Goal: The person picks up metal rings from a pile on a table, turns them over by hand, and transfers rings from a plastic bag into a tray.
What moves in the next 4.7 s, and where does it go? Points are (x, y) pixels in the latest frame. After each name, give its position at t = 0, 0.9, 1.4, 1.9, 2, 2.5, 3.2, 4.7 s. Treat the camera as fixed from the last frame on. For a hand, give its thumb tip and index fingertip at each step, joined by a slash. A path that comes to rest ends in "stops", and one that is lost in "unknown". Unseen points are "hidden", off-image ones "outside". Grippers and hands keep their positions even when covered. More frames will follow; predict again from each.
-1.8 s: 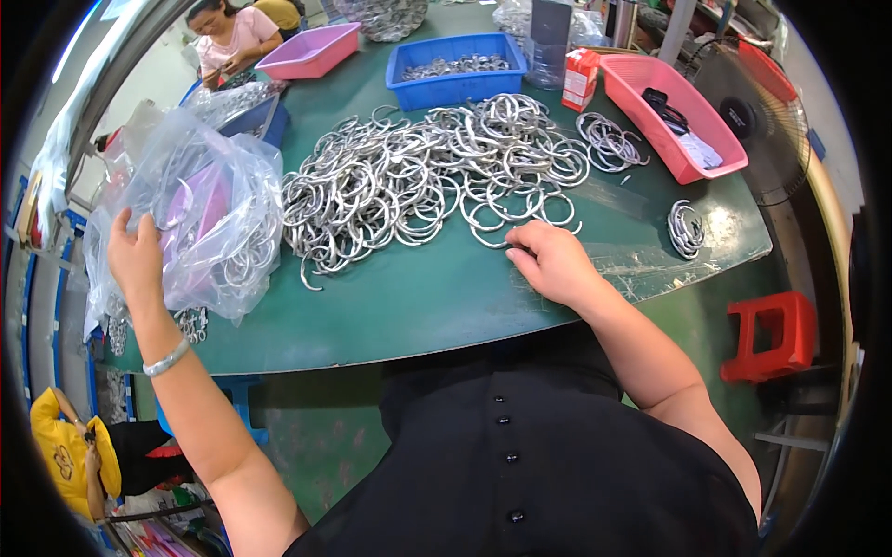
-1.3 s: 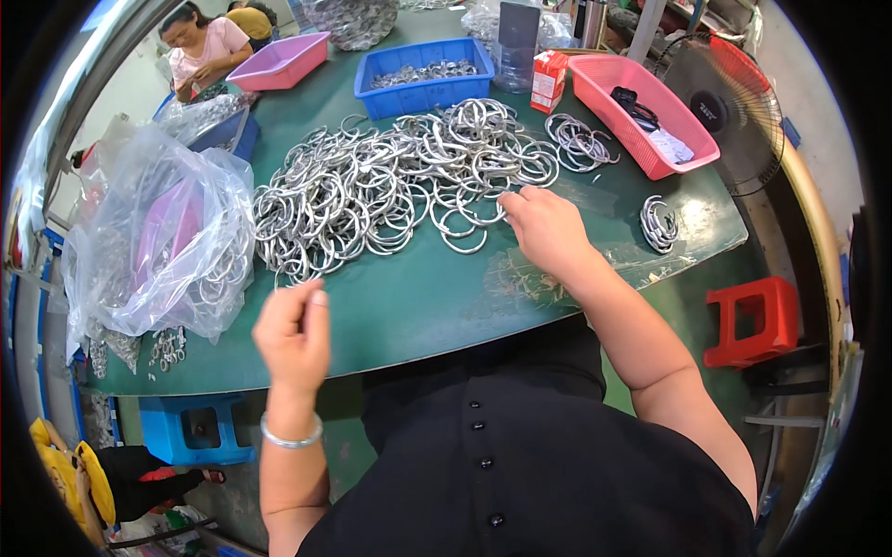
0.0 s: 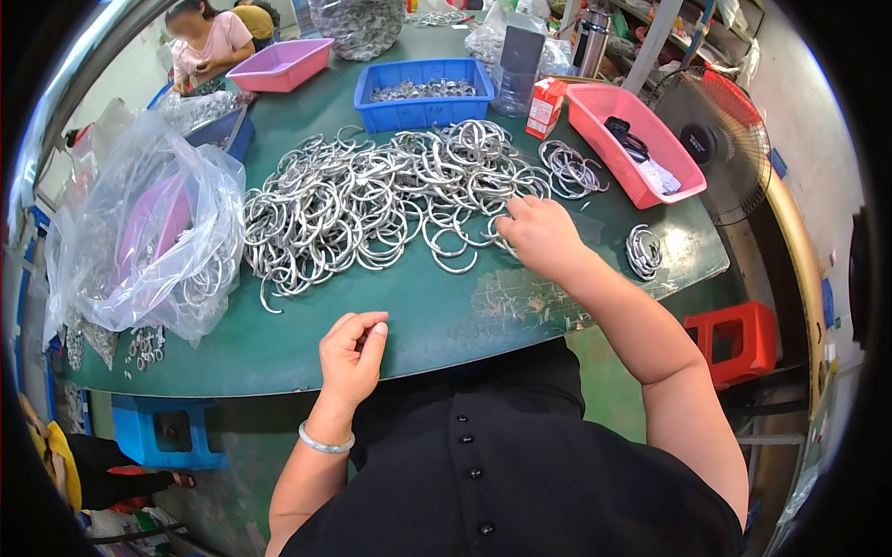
open silver metal ring: (513, 223) (434, 294) (426, 315) (424, 314) (425, 318) (428, 314) (427, 302) (422, 319)
left hand: (380, 326)/(383, 319) (412, 319)/(425, 314) (390, 315)/(403, 329) (387, 318)/(399, 332) (388, 319)/(400, 334) (394, 321)/(407, 335) (417, 325)/(428, 314) unknown
right hand: (514, 236)/(512, 233) (455, 321)/(453, 312) (471, 289)/(456, 281) (462, 302)/(446, 289) (463, 304)/(447, 290) (461, 306)/(451, 303) (446, 338)/(439, 327) (456, 317)/(443, 308)

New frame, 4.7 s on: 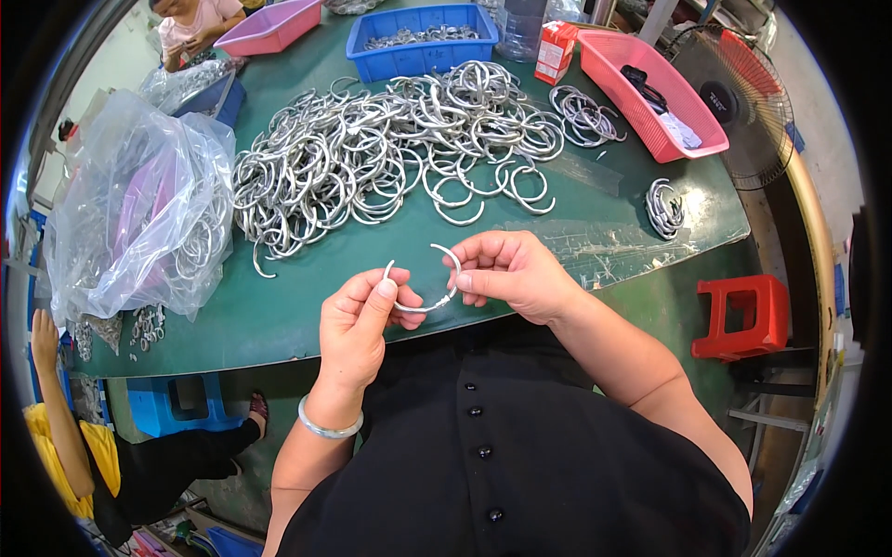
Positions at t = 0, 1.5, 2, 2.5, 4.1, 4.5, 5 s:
open silver metal ring: (424, 278) (568, 104) hidden hidden hidden hidden hidden
open silver metal ring: hidden hidden (547, 147) (543, 142) (566, 171) (466, 240) (429, 263)
right hand: (461, 275)/(448, 265) (560, 125)/(546, 112) (550, 163)/(539, 155) (527, 149)/(536, 150) (574, 159)/(561, 166) (490, 220)/(471, 216) (468, 247)/(446, 252)

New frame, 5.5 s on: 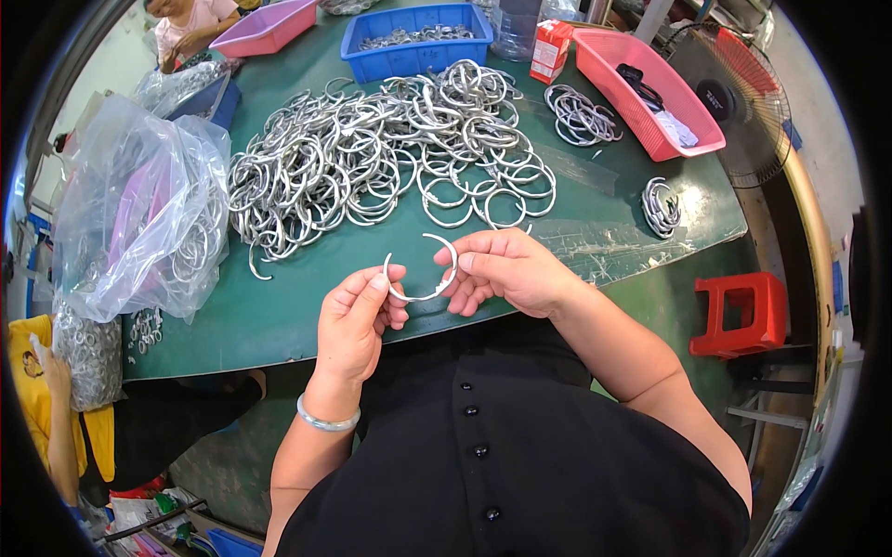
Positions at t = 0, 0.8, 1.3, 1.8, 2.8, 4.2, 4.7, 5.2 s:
open silver metal ring: (421, 267) (599, 123) hidden hidden hidden hidden hidden hidden
open silver metal ring: (531, 191) (531, 191) (536, 190) (537, 162) (439, 252) (429, 264) (432, 272) (434, 270)
left hand: (379, 276)/(399, 272) (378, 284)/(393, 273) (379, 285)/(392, 274) (381, 287)/(393, 274) (401, 269)/(421, 272) (394, 271)/(415, 283) (401, 282)/(418, 294) (398, 280)/(417, 291)
right hand: (462, 260)/(441, 262) (606, 121)/(619, 107) (546, 177)/(551, 176) (555, 163)/(559, 162) (475, 264)/(468, 262) (466, 265)/(457, 280) (468, 273)/(454, 284) (468, 278)/(457, 284)

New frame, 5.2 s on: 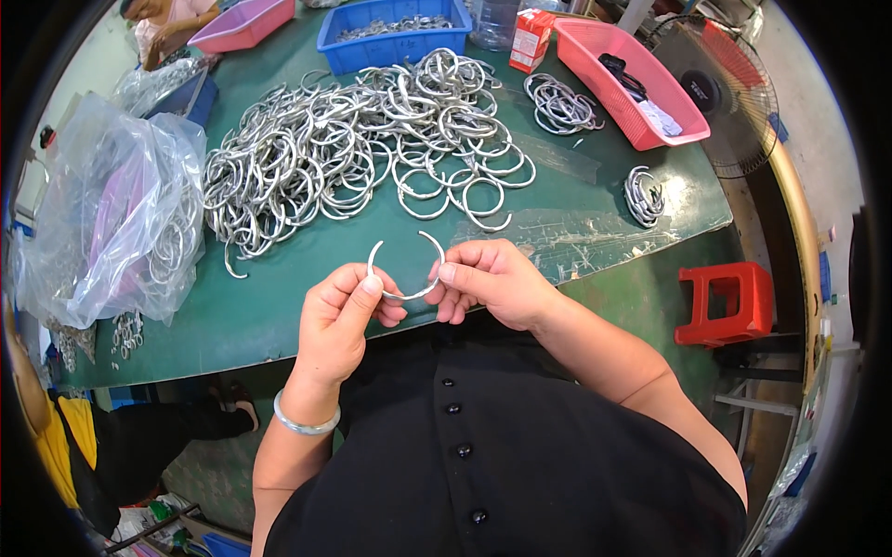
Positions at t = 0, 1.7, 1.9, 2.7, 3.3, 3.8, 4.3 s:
open silver metal ring: (407, 266) (542, 145) (542, 143) (574, 103) hidden hidden hidden
open silver metal ring: (486, 203) (486, 203) (486, 203) (486, 203) (484, 203) (428, 238) (394, 257)
right hand: (444, 272)/(433, 279) (549, 170)/(553, 150) (545, 164)/(549, 148) (579, 108)/(578, 98) (494, 230)/(502, 223) (457, 265)/(450, 262) (434, 285)/(416, 269)

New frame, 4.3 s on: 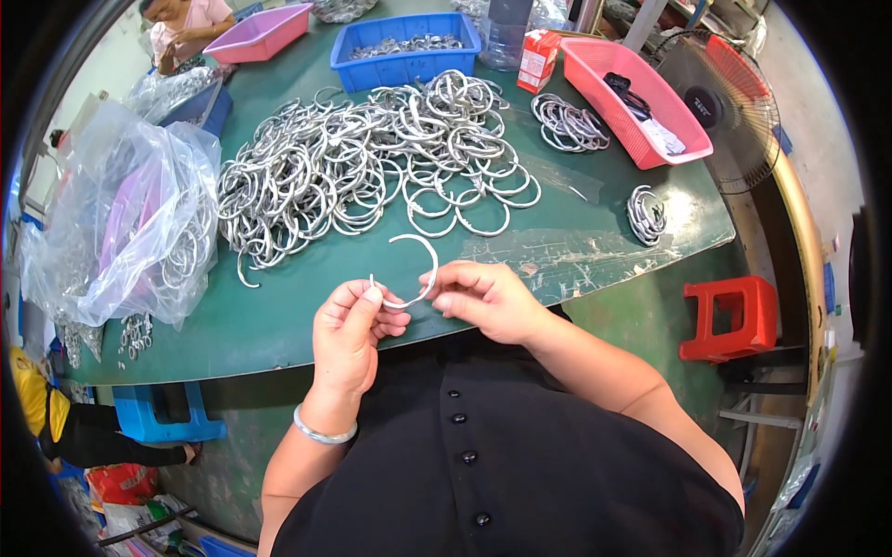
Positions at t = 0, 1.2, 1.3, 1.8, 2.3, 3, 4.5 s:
open silver metal ring: (404, 272) (410, 289) (408, 286) (407, 286) (401, 291) (409, 299) (402, 288)
left hand: (370, 287)/(381, 291) (370, 287)/(381, 292) (369, 284)/(381, 288) (368, 276)/(381, 282) (366, 272)/(378, 281) (376, 275)/(388, 283) (365, 260)/(382, 267)
right hand: (442, 299)/(425, 283) (449, 280)/(437, 284) (448, 278)/(437, 284) (449, 281)/(443, 292) (446, 293)/(435, 288) (443, 311)/(432, 298) (446, 303)/(439, 298)

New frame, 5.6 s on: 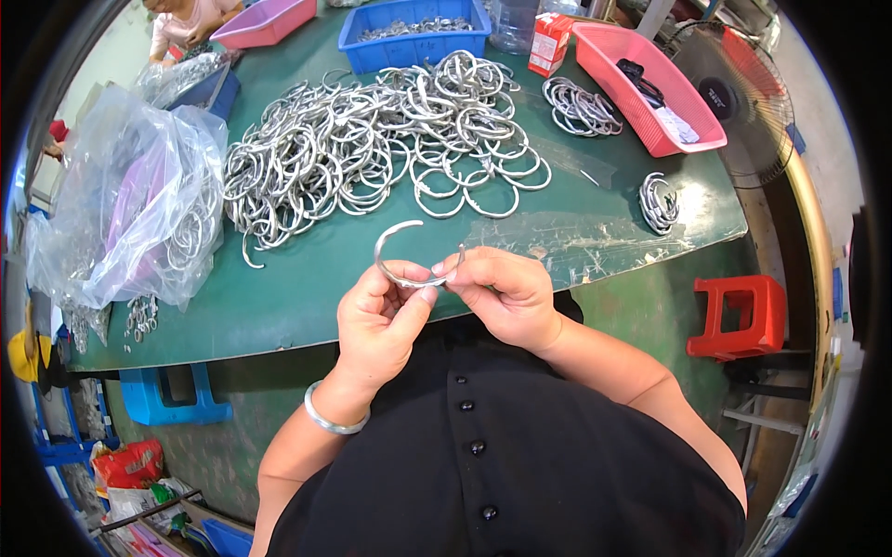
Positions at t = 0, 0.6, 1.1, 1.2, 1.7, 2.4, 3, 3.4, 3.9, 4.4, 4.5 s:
open silver metal ring: (418, 256) (591, 106) hidden hidden hidden hidden hidden hidden hidden hidden hidden
open silver metal ring: (527, 170) (527, 170) (518, 161) (511, 159) (409, 247) (407, 256) (412, 262) (412, 266) (404, 270) (399, 285) (401, 286)
left hand: (429, 293)/(425, 273) (396, 285)/(400, 272) (398, 290)/(402, 276) (399, 291)/(402, 276) (386, 267)/(407, 260) (374, 269)/(397, 270) (385, 283)/(402, 273) (375, 278)/(395, 255) stops
right hand: (456, 283)/(454, 275) (610, 97)/(604, 85) (517, 166)/(517, 161) (517, 175)/(516, 171) (443, 293)/(430, 276) (461, 256)/(444, 242) (455, 268)/(459, 248) (455, 272)/(451, 243) (451, 288)/(447, 267) (444, 310)/(441, 297) (447, 305)/(446, 294)

